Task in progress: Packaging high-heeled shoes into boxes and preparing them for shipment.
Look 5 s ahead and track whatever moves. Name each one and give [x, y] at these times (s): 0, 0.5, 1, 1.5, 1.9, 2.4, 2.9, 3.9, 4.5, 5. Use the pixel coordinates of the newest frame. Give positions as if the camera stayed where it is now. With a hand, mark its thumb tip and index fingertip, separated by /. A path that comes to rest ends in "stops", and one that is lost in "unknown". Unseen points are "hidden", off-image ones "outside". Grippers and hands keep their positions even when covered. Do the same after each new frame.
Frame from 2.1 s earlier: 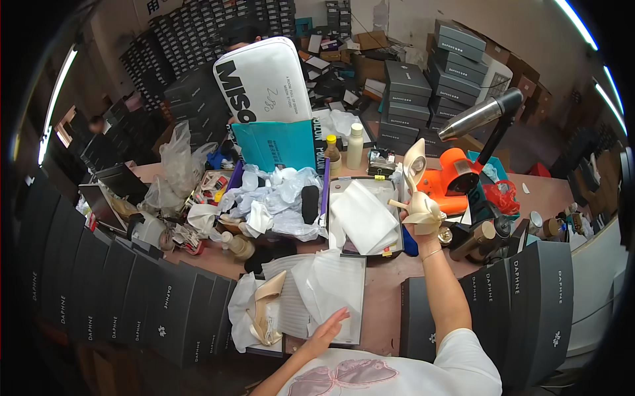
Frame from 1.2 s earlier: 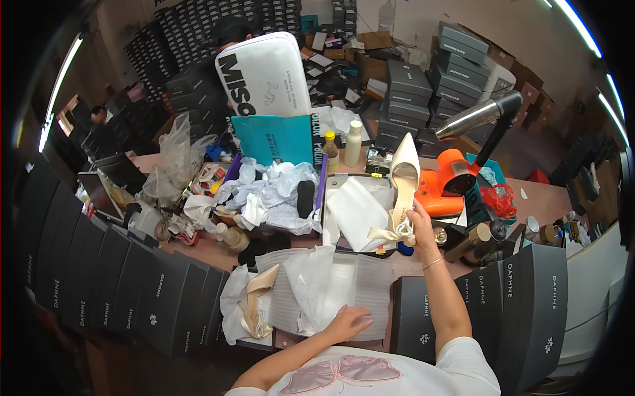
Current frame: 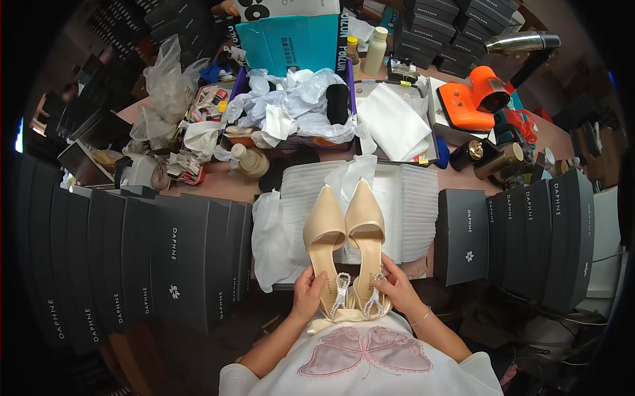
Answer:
cream high-heeled shoe: [367, 247] [380, 244] [475, 236] stops
cream high-heeled shoe: [325, 252] [342, 251] [363, 234] [427, 251] [470, 244] [431, 300] [374, 288] [398, 195] [419, 214] [350, 230]
white translucent shoe bag: [355, 176] [355, 176] [355, 176] [362, 196] [359, 186] [355, 198] [373, 255] [404, 178] [411, 211] [349, 228]
ribbed white foam sheet: [382, 211] [382, 211] [382, 211] [382, 211] [382, 211] [382, 211] [382, 211] [382, 211] [343, 211] [379, 214]
left hand: [325, 273]/[329, 267] [341, 270]/[344, 265] [344, 247]/[357, 247] [366, 216]/[356, 191] [340, 175]/[344, 174] [359, 231]/[364, 222] [353, 308]/[372, 295] [400, 252]/[371, 221] [361, 202]/[364, 198] [339, 256]/[339, 247]
right hand: [374, 283]/[376, 252] [386, 279]/[387, 251] [489, 247]/[487, 239] [422, 297]/[426, 262] [485, 287]/[453, 250] [465, 349]/[424, 309] [354, 297]/[353, 276] [439, 217]/[417, 197] [415, 226]/[403, 216] [344, 254]/[349, 240]

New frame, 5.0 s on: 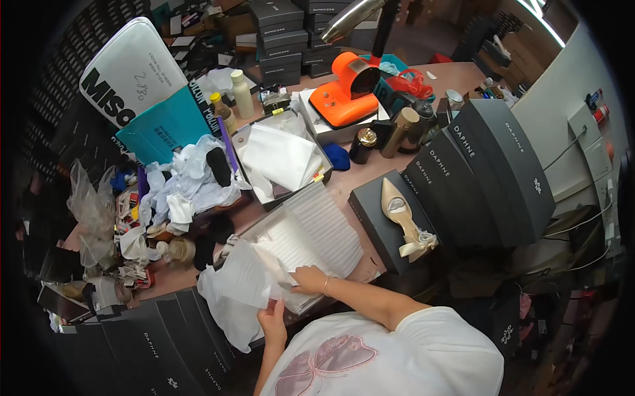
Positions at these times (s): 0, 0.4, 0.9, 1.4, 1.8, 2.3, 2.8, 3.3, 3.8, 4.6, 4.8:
cream high-heeled shoe: [405, 220] [405, 220] [393, 221] [316, 296] [284, 304] [297, 292] [287, 261] [285, 234] [266, 282] [290, 252] [289, 262]
white translucent shoe bag: [226, 312] [226, 312] [229, 308] [218, 305] [238, 326] [241, 337] [247, 273] [266, 251] [265, 284] [289, 253] [288, 262]
ribbed white foam sheet: [288, 252] [287, 260] [280, 267] [280, 267] [280, 267] [280, 267] [280, 267] [280, 267] [280, 267] [312, 249] [291, 268]
gray DAPHNE shoebox lid: [246, 331] [246, 331] [246, 331] [246, 331] [246, 331] [246, 331] [246, 331] [246, 331] [246, 331] [246, 331] [235, 307]
left hand: [283, 299]/[279, 290] [280, 292]/[273, 282] [238, 276]/[220, 268] [227, 296]/[226, 301] [252, 341]/[239, 336] [242, 304]/[237, 296] [283, 317]/[279, 306] [337, 340]/[322, 319] [252, 321]/[232, 293] [297, 262]/[274, 254] [274, 315]/[261, 317]
right hand: [294, 291]/[293, 277] [418, 250]/[435, 220] [430, 244]/[418, 230] [376, 267]/[343, 283] [305, 275]/[296, 284] [333, 255]/[307, 275] [310, 291]/[297, 279] [303, 284]/[294, 269] [341, 277]/[313, 268] [335, 269]/[327, 244] [322, 299]/[304, 288]

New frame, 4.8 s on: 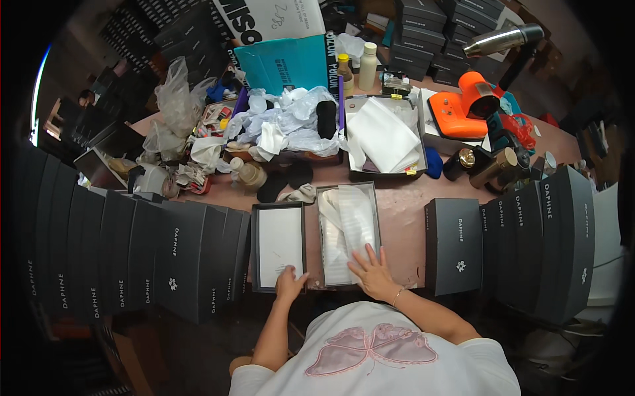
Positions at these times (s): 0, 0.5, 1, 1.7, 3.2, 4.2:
ribbed white foam sheet: [349, 240] [355, 245] [362, 252] hidden hidden hidden
gray DAPHNE shoebox lid: [279, 247] [385, 269] [439, 274] [347, 241] [470, 247] [470, 247]
gray shoebox base: [349, 236] [349, 236] [349, 236] [347, 246] [458, 250] [458, 250]
gray DAPHNE shoebox lid: [178, 260] [178, 260] [178, 260] [178, 260] [355, 254] [268, 255]
gray shoebox base: [200, 263] [200, 263] [200, 263] [200, 263] [357, 258] [366, 246]
left hand: [307, 274]/[293, 270] [326, 292]/[318, 301] [407, 322]/[400, 323] [324, 242]/[320, 238] [335, 261]/[336, 264] [380, 318]/[393, 305]
right hand: [360, 281]/[350, 263] [393, 263]/[393, 241] [437, 263]/[411, 260] [371, 248]/[372, 252] [384, 249]/[383, 256] [316, 262]/[314, 252]

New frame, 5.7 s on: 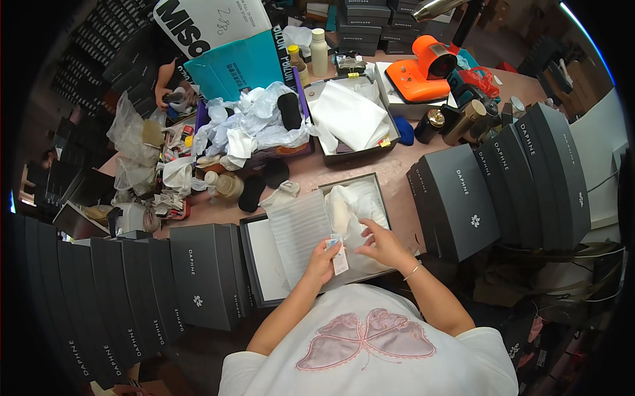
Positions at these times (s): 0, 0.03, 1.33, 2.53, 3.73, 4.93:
gray shoebox base: [357, 228] [357, 228] [357, 228] [355, 210] [326, 228] [326, 228]
ribbed white foam sheet: [301, 236] [301, 236] [301, 236] [331, 221] [327, 244] [327, 244]
paper tag and desiccant packets: [337, 254] [335, 255] [318, 245] [322, 231] stops
high-heeled shoe in white bag: [349, 218] [350, 218] [384, 206] stops
cream high-heeled shoe: hidden hidden [336, 231] [374, 221] [312, 224] [314, 225]
white translucent shoe bag: hidden hidden [337, 226] [362, 208] [292, 230] [293, 232]
left hand: [340, 243]/[340, 237] [335, 243]/[334, 238] [324, 249]/[315, 238] [317, 220]/[320, 210] [325, 247]/[324, 234] [310, 238]/[300, 227]
right hand: [359, 251]/[363, 234] [363, 249]/[368, 235] [369, 225]/[368, 221] [381, 229]/[391, 190] [322, 223]/[315, 212] [339, 279]/[331, 258]

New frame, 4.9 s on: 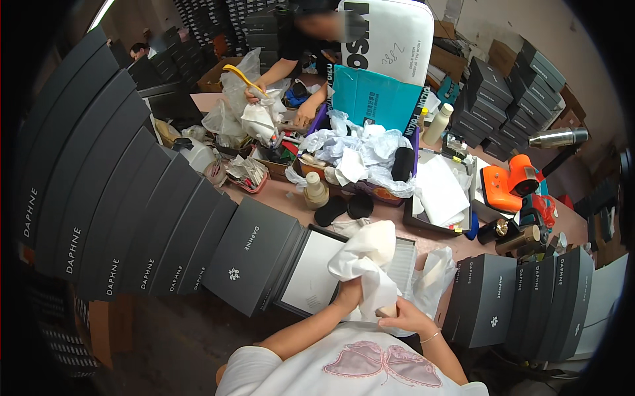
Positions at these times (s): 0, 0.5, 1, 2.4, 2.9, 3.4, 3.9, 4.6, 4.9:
cream high-heeled shoe: [375, 267] [398, 257] [408, 273] [342, 287] [326, 298] [326, 290] [324, 295] stops
white translucent shoe bag: [369, 265] [383, 261] [316, 238] [324, 247] stops
stack of white sheets: [442, 191] [442, 191] [442, 191] [442, 191] [431, 191] [450, 174] [432, 188] [434, 183] [432, 183]
left hand: [368, 277]/[365, 263] [339, 249]/[354, 253] [338, 260]/[335, 251] [342, 277]/[351, 286] [324, 285]/[335, 291] [324, 280]/[334, 287] [321, 284]/[330, 289] stops
right hand: [378, 321]/[377, 301] [393, 311]/[400, 287] [415, 319]/[424, 302] [429, 243]/[432, 231] [424, 219]/[435, 198] [463, 190]/[465, 179] [434, 222]/[439, 218] [420, 219]/[436, 212] [420, 216]/[436, 212]

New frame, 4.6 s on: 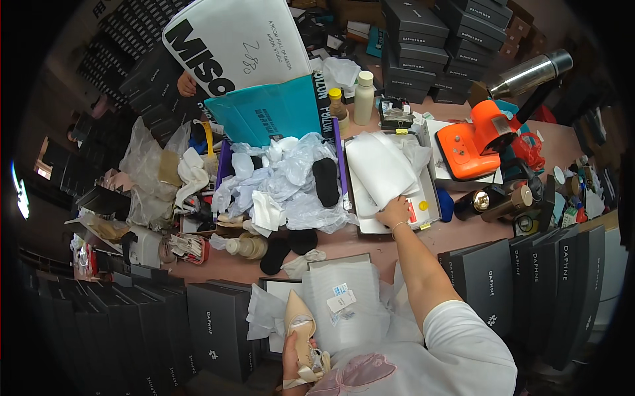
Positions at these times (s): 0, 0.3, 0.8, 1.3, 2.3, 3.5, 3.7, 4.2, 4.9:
cream high-heeled shoe: [302, 337] [301, 339] [287, 332] [284, 325] [284, 325] [284, 325] [284, 325] [284, 325] [282, 318]
small flat white box: hidden hidden hidden hidden [330, 214] [372, 170] [295, 141] [238, 152] hidden
left hand: [293, 333]/[302, 331] [294, 336]/[301, 333] [281, 328]/[279, 322] [327, 244]/[329, 227] [281, 173]/[280, 159] [255, 237]/[239, 225] [276, 251]/[264, 237] [315, 296]/[307, 282] [315, 330]/[309, 317]
right hand: [379, 216]/[397, 199] [379, 212]/[398, 198] [378, 215]/[393, 191] [374, 232]/[372, 228] [310, 206]/[315, 202] [330, 183]/[345, 182] [257, 152]/[270, 143] [341, 177]/[343, 171] [335, 187]/[339, 179]

